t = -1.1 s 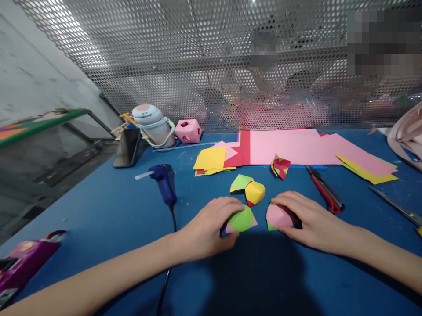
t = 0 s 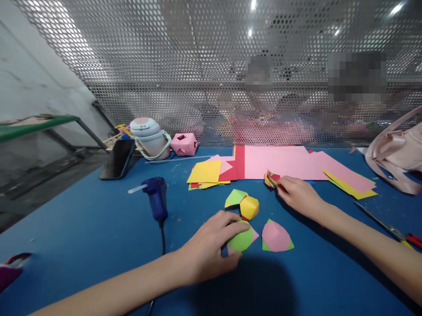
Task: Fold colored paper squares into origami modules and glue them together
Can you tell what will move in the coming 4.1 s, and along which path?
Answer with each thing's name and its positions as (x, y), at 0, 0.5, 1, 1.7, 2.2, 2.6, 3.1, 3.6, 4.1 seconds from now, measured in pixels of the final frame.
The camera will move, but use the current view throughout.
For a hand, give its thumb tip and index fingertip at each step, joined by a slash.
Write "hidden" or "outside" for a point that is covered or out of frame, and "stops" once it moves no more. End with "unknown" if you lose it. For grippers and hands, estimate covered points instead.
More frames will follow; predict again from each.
green origami module with pink tips: (242, 238) (235, 224) (234, 223) (234, 221) (233, 219) (237, 226) stops
green origami module with red tips: (272, 181) (266, 204) (267, 202) (261, 204) (260, 207) (261, 211) (264, 215) (262, 221) (258, 223)
left hand: (232, 251)/(252, 229) (233, 234)/(242, 213) (232, 233)/(241, 212) (235, 232)/(236, 206) (235, 229)/(235, 204) (237, 239)/(243, 211) (237, 238)/(242, 211) (236, 238)/(240, 214) (237, 241)/(244, 204)
right hand: (279, 187)/(276, 189) (276, 204)/(280, 207) (277, 206)/(278, 204) (273, 209)/(274, 209) (267, 217)/(270, 216) (267, 221)/(268, 221) (269, 209)/(275, 221) (267, 213)/(272, 224) (263, 215)/(264, 225)

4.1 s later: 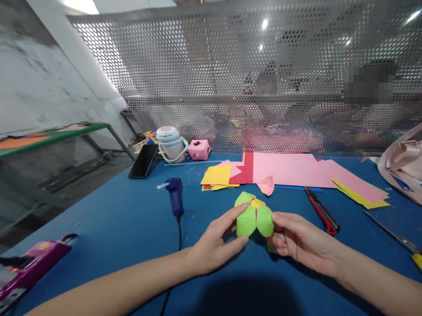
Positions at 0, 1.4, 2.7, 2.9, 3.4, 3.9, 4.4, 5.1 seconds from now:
green origami module with pink tips: (246, 222) (239, 233) (238, 241) (238, 241) hidden hidden hidden hidden
pink origami module with green tips: (271, 247) (271, 247) (271, 207) (254, 201) (256, 213) (257, 215) (255, 211) (256, 212)
green origami module with red tips: (264, 221) (254, 243) stops
yellow origami module with pink tips: (266, 185) (266, 186) (284, 193) (283, 194) (282, 198) (278, 203) stops
left hand: (246, 239)/(252, 204) (242, 239)/(257, 227) (271, 218)/(282, 197) (259, 209)/(262, 191) (258, 220)/(265, 203) (261, 223)/(264, 204) (258, 217)/(262, 201) (259, 221)/(263, 202)
right hand: (270, 215)/(271, 226) (273, 199)/(266, 189) (288, 191)/(285, 191) (289, 189)/(291, 190) (291, 201)/(295, 210) (285, 213)/(279, 214) stops

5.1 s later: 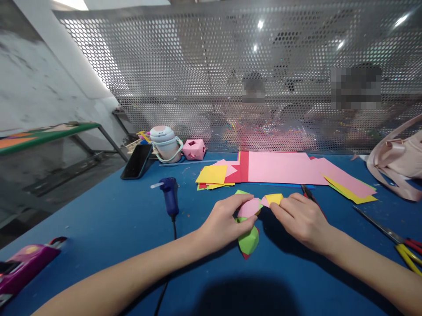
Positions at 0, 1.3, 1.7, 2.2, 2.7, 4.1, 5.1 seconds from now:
pink origami module with green tips: (250, 208) (250, 206) (248, 205) (249, 205) (249, 207) (251, 205) (266, 199)
yellow origami module with pink tips: (274, 200) (268, 203) (266, 206) (266, 206) (264, 209) (266, 205) (284, 196)
left hand: (253, 217)/(257, 199) (255, 215)/(256, 196) (252, 212)/(254, 195) (253, 216)/(254, 194) (252, 219)/(257, 195) (252, 225)/(256, 192) (252, 215)/(255, 185)
right hand: (277, 211)/(272, 213) (270, 224)/(261, 218) (279, 218)/(271, 201) (271, 224)/(267, 200) (271, 225)/(266, 202) (270, 223)/(266, 197) (277, 202)/(273, 188)

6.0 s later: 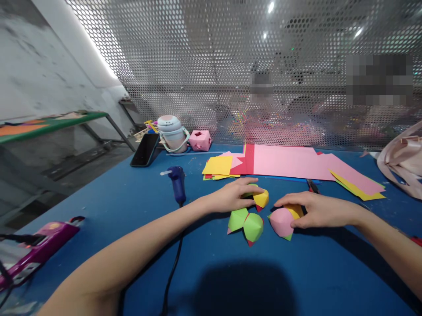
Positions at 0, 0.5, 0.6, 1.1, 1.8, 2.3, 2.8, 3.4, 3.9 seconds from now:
pink origami module with green tips: (282, 222) (276, 202) (276, 203) (275, 201) (280, 176) (279, 179) (276, 181) (275, 183) (275, 185)
yellow origami module with pink tips: (295, 212) (293, 201) (292, 202) (290, 200) (284, 195) (282, 198) (277, 202) (274, 204) (274, 205)
joined green and yellow origami module pair: (257, 196) (257, 190) (257, 190) (256, 186) (253, 180) (255, 185) stops
left hand: (255, 203)/(265, 192) (254, 196)/(260, 180) (255, 200)/(264, 182) (255, 193)/(261, 179) (257, 188)/(252, 164) (261, 195)/(255, 168) stops
right hand: (294, 223)/(273, 209) (283, 213)/(273, 191) (284, 214)/(272, 193) (283, 207)/(272, 194) (283, 184)/(284, 171) (279, 187)/(283, 170) (276, 190)/(277, 175) (273, 192)/(274, 174) (273, 194)/(271, 174)

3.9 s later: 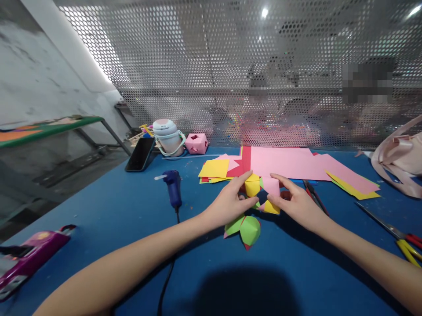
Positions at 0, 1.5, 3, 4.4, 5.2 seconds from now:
yellow origami module with pink tips: (271, 206) (267, 199) (270, 199) (269, 197) (268, 192)
left hand: (258, 199)/(253, 173) (253, 206)/(262, 179) (248, 205)/(259, 182) (254, 205)/(258, 182) (253, 201)/(257, 175)
right hand: (270, 196)/(268, 176) (270, 210)/(269, 174) (276, 207)/(262, 189) (272, 192)/(266, 180) (274, 190)/(270, 174)

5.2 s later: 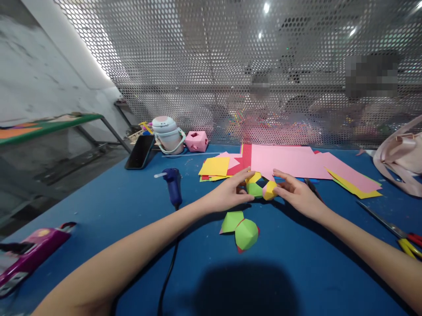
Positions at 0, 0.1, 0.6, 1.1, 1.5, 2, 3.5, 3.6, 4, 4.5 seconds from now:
green origami module with pink tips: (231, 222) (231, 222) (231, 222) (231, 222) (231, 222) (231, 222) (231, 222) (231, 222) (231, 222) (252, 198)
pink origami module with green tips: (268, 177) (267, 175) (267, 175) hidden hidden hidden (259, 167) (259, 168) (260, 174) (260, 174)
green origami module with red tips: (247, 234) (247, 234) (247, 234) (247, 234) (247, 234) (247, 234) (247, 234) (247, 234) (247, 234) (263, 203)
yellow origami module with pink tips: (269, 190) (269, 188) (271, 188) hidden hidden hidden (274, 168) hidden hidden hidden
joined green and yellow origami module pair: (255, 184) (254, 183) (255, 183) (258, 174) (254, 187) (255, 189) (269, 156) (268, 157) (262, 164) (262, 164)
left hand: (254, 199)/(258, 173) (254, 198)/(256, 173) (245, 185)/(247, 183) (240, 178)/(241, 176) (245, 186)/(246, 179) (247, 188)/(251, 186) (244, 192)/(249, 188) stops
right hand: (275, 188)/(271, 173) (276, 186)/(272, 172) (263, 199)/(260, 167) (258, 187)/(249, 164) (256, 200)/(246, 177) (253, 196)/(248, 174) (276, 152)/(275, 155) unknown

